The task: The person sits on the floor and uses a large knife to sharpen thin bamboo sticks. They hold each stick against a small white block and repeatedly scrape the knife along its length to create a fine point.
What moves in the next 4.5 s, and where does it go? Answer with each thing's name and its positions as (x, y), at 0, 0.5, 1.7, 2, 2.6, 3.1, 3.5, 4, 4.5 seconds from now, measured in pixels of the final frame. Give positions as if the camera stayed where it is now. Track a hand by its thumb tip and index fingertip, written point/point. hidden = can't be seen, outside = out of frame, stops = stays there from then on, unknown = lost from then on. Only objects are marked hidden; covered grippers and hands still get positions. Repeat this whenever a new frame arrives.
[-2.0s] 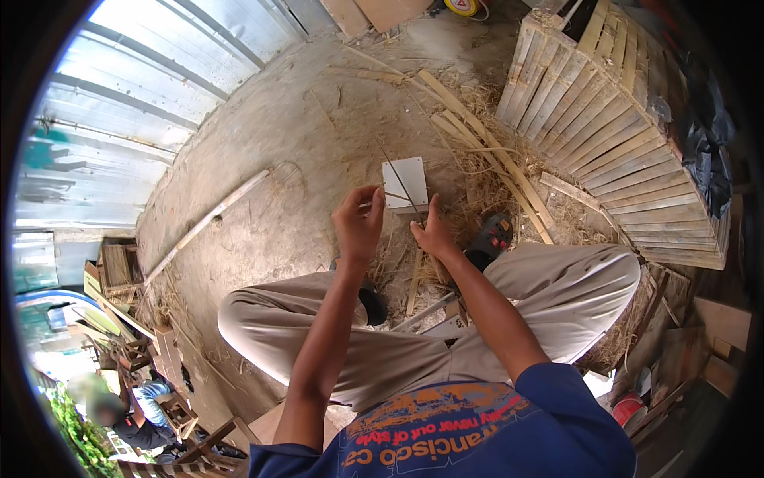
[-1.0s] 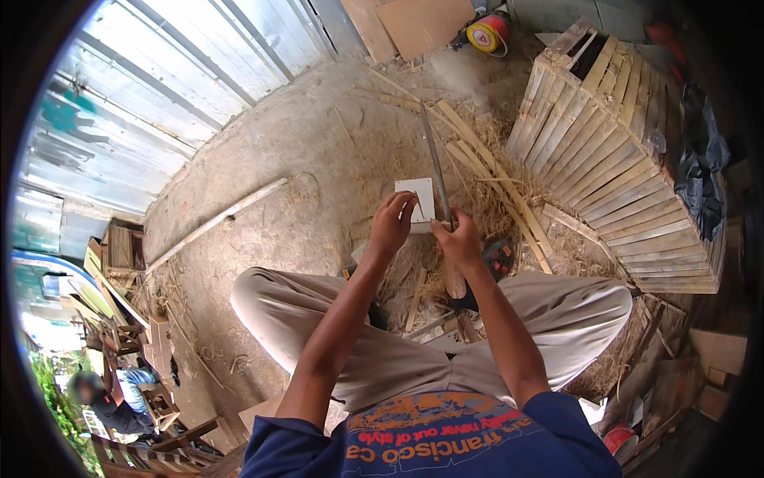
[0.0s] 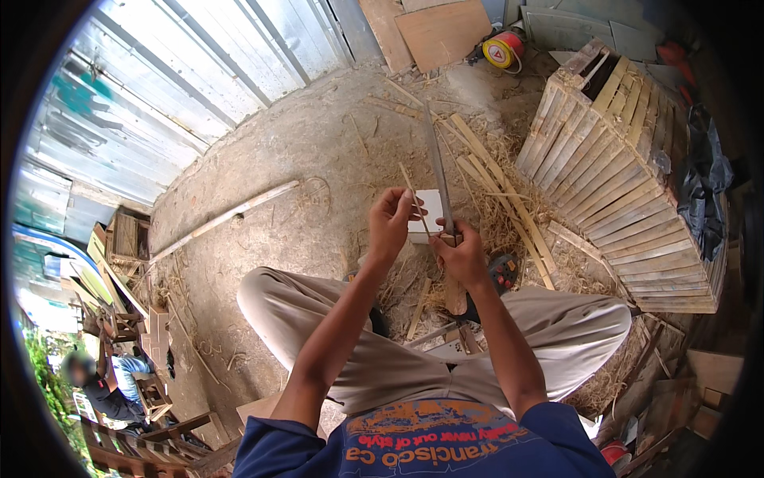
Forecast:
large knife with wooden handle: (444, 197) (436, 185) (455, 217) (444, 222) (425, 241) (418, 245) (432, 232) (454, 221) (509, 192)
thin bamboo stick: (414, 200) (405, 186) (440, 224) (447, 216) (454, 216) (452, 219) (444, 215) (449, 217) (457, 214)
left hand: (409, 193)/(415, 196) (401, 211)/(409, 208) (430, 252)/(437, 237) (431, 251)/(441, 237) (433, 252)/(442, 232) (434, 250)/(443, 232) (427, 244)/(437, 234) (429, 252)/(438, 234) (435, 250)/(449, 232)
right hand: (433, 238)/(439, 224) (443, 223)/(452, 210) (473, 235)/(482, 234) (477, 235)/(487, 236) (464, 250)/(471, 245) (458, 260)/(463, 256) (464, 255)/(471, 254) (474, 246)/(481, 243) (494, 222)/(494, 232)

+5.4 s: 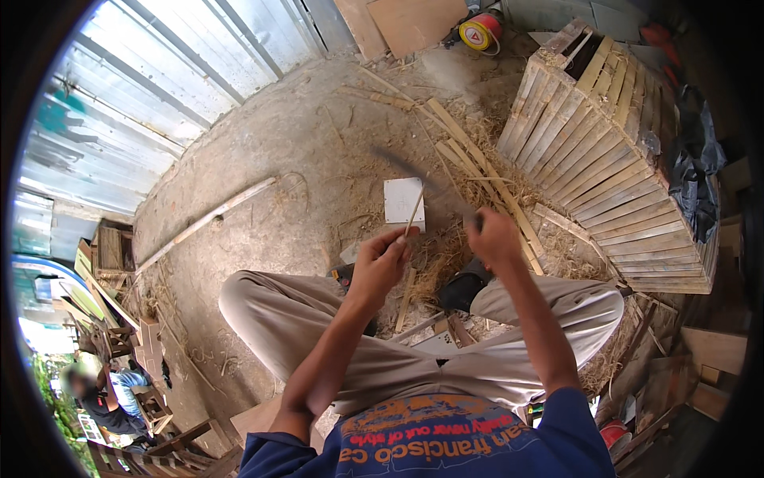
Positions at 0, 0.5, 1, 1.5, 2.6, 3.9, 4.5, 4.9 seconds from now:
large knife with wooden handle: (446, 195) (496, 184) (454, 204) (442, 202) (436, 220) (394, 244) (406, 231) (377, 227)
thin bamboo stick: (413, 215) (406, 185) (406, 230) (394, 240) (367, 214) (386, 220) (383, 213) (376, 218)
left hand: (404, 237)/(416, 230) (401, 222)/(412, 214) (373, 210)/(384, 212) (347, 225)/(353, 210) (345, 204)/(344, 205) (368, 223)/(365, 222) (370, 213)/(364, 210) (365, 219)/(363, 214)
right hand: (467, 224)/(476, 223) (480, 208)/(480, 220) (435, 244)/(437, 249) (439, 254)/(443, 254) (440, 244)/(454, 242) (405, 271)/(417, 268) (411, 263)/(425, 267) (387, 263)/(402, 265)

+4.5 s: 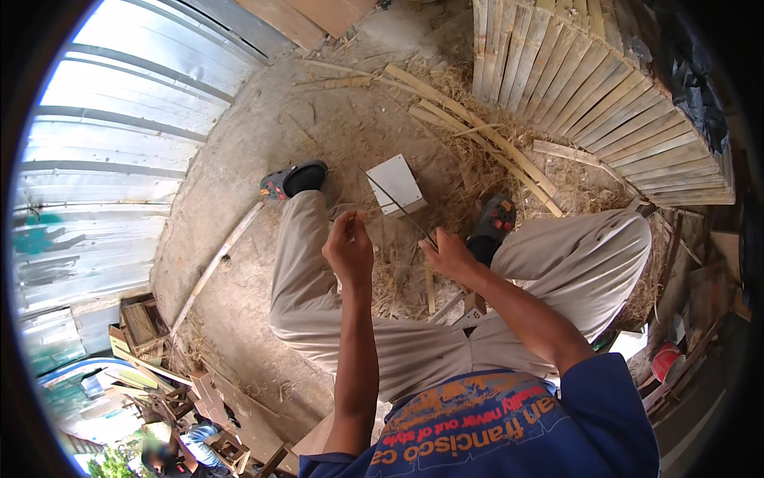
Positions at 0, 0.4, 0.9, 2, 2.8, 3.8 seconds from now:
large knife with wooden handle: (407, 214) (374, 223) (398, 228) (402, 225) (405, 221) (408, 230)
right hand: (422, 245)/(438, 244) (396, 258)/(413, 252) (416, 257)/(433, 253) (421, 259)/(436, 254) (421, 253)/(438, 244) (417, 255)/(432, 251)

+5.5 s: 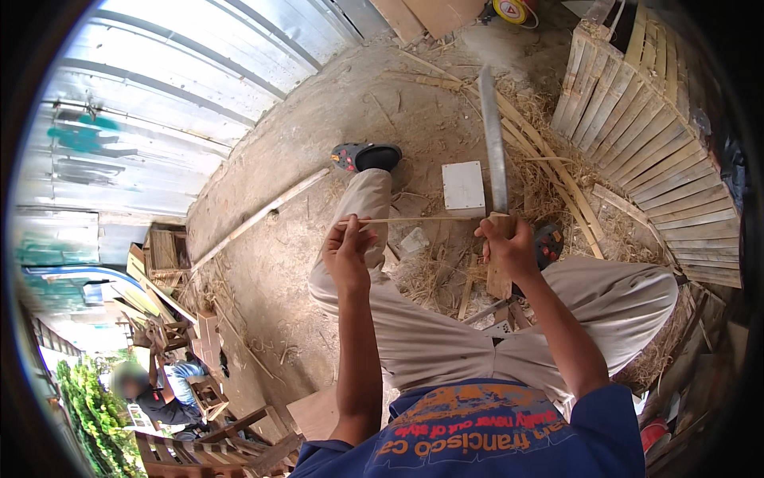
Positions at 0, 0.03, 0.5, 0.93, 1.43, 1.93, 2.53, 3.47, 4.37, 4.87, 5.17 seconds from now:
large knife with wooden handle: (498, 182) (504, 182) (540, 182) (528, 180) (468, 214) (455, 222) (463, 230) (506, 211) (496, 178) (466, 174) (459, 177)
thin bamboo stick: (412, 220) (413, 221) (440, 220) (431, 220) (442, 186) (438, 186) (433, 189) (417, 280) hidden hidden hidden
small white block: (463, 188) (463, 188) (463, 188) (463, 188) (463, 188) (463, 188) (463, 188) (463, 188) (467, 179) (445, 202) (446, 210)
left hand: (351, 216)/(356, 215) (354, 219)/(359, 218) (377, 211)/(381, 204) (364, 205)/(373, 198) (426, 183)/(426, 176) (420, 187)/(420, 181) (415, 181)/(414, 177) (395, 231)/(401, 227) (454, 176)/(445, 166) (434, 212)/(427, 212) (431, 204)/(427, 207)
right hand: (482, 224)/(487, 225) (486, 225)/(491, 225) (513, 224)/(516, 214) (503, 228)/(508, 218) (469, 244)/(485, 248) (461, 249)/(477, 250) (465, 260)/(478, 259) (495, 230)/(507, 233) (484, 198)/(493, 198) (459, 194)/(465, 193) (454, 197)/(467, 183)

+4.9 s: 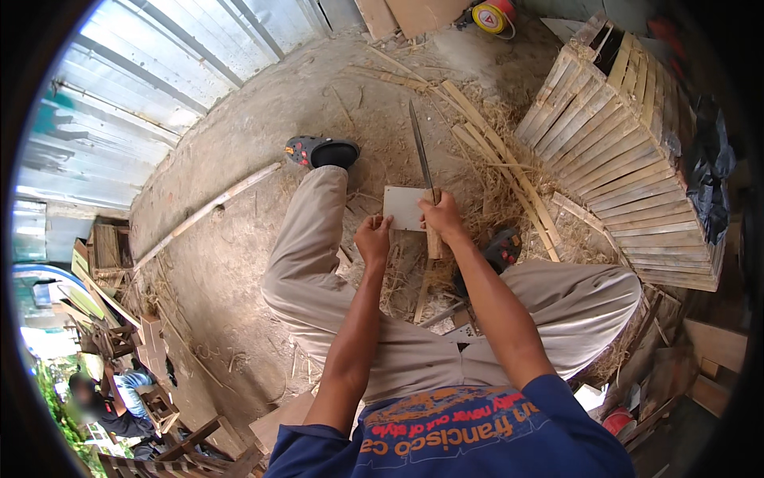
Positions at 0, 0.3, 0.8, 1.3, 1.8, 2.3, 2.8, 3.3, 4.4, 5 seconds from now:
large knife with wooden handle: (427, 179) (419, 182) (438, 207) (462, 209) (455, 210) (451, 209) (401, 213) (405, 231) (395, 237) (388, 234)
small white block: (406, 208) (405, 216) (411, 212) (397, 195) stops
left hand: (391, 217)/(383, 217) (389, 209)/(384, 212) (400, 207)/(400, 217) (382, 196)/(367, 192) (391, 203)/(387, 209) (322, 159)/(351, 172) (357, 174)/(367, 185) (358, 211)/(358, 231) (350, 201)/(351, 218) (357, 203)/(356, 217)
right hand: (419, 200)/(425, 199) (414, 202)/(426, 188) (432, 228)/(439, 224) (446, 224)/(451, 228) (440, 233)/(448, 234) (439, 234)/(445, 237) (407, 251)/(421, 248) (409, 260)/(424, 249) (408, 265)/(422, 255) (404, 266)/(417, 255)

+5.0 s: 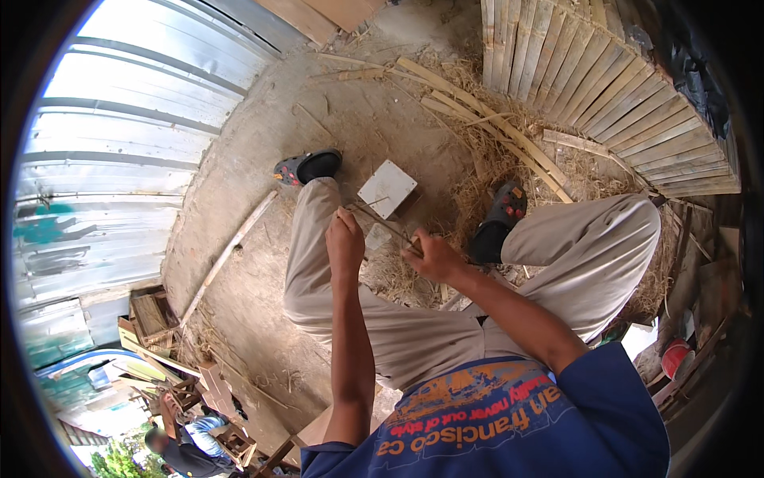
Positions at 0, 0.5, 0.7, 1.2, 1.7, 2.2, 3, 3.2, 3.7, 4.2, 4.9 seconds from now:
large knife with wooden handle: (387, 226) (399, 227) (404, 218) (390, 229) (391, 226) (405, 216) (400, 227) (384, 227) (409, 229) (410, 227) (475, 139)
thin bamboo stick: (364, 206) (364, 205) (360, 207) (365, 207) (363, 204) (361, 205) (364, 208) (364, 209) (364, 210) (365, 208) (405, 223)
left hand: (343, 209)/(349, 220) (336, 212)/(342, 223) (333, 212)/(340, 224) (337, 214)/(346, 226) (337, 210)/(343, 222) (335, 208)/(342, 219) (335, 221)/(340, 228) (335, 219)/(340, 228) (337, 223)/(342, 231) (334, 220)/(339, 230) (349, 253)/(369, 256)
right hand: (411, 252)/(423, 237) (418, 249)/(430, 235) (421, 249)/(435, 232) (413, 250)/(426, 235) (409, 251)/(422, 240) (419, 249)/(432, 235) (417, 251)/(429, 233) (421, 252)/(432, 235) (423, 252)/(434, 233) (431, 248)/(442, 236) (451, 174)/(456, 179)

